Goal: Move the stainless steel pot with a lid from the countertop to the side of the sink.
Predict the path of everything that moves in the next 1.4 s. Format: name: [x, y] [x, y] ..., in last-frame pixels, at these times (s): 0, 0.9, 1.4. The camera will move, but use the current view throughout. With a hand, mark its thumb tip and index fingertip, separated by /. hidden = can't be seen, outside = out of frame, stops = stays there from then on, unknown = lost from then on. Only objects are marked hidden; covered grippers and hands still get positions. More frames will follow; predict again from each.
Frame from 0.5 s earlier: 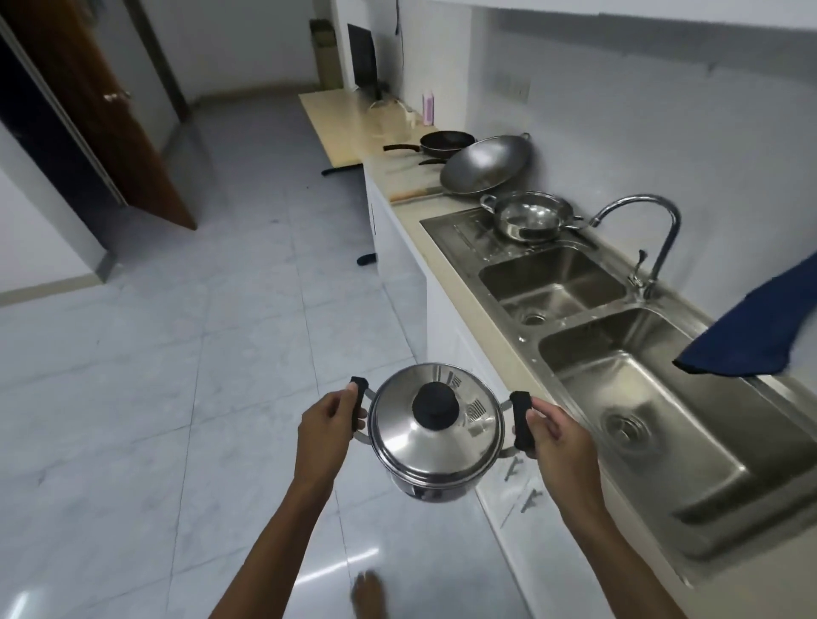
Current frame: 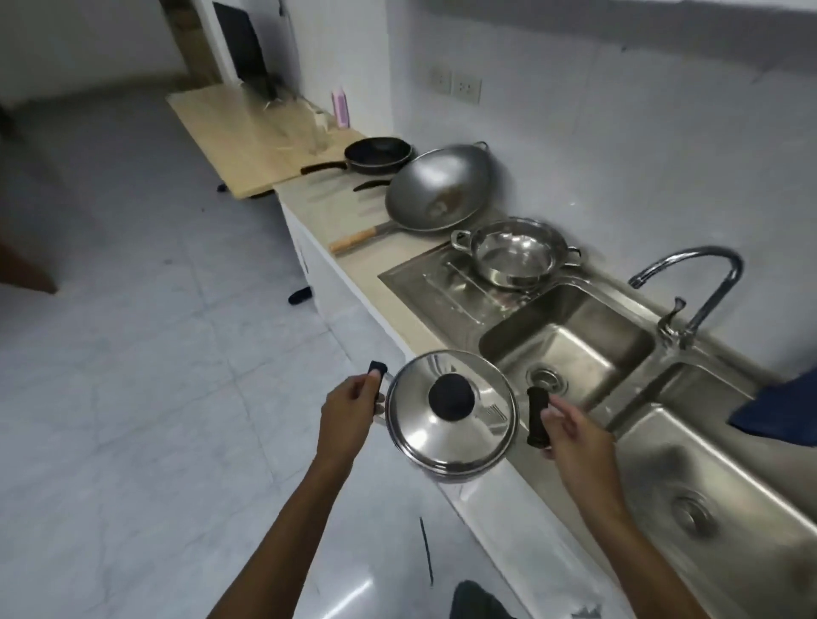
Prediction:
stainless steel pot with lid and black handles: [451, 412] [429, 258] [432, 254]
left hand: [376, 372]/[385, 387] [399, 231]/[402, 240] [406, 230]/[410, 232]
right hand: [547, 413]/[547, 395] [474, 276]/[483, 269] [468, 271]/[482, 273]

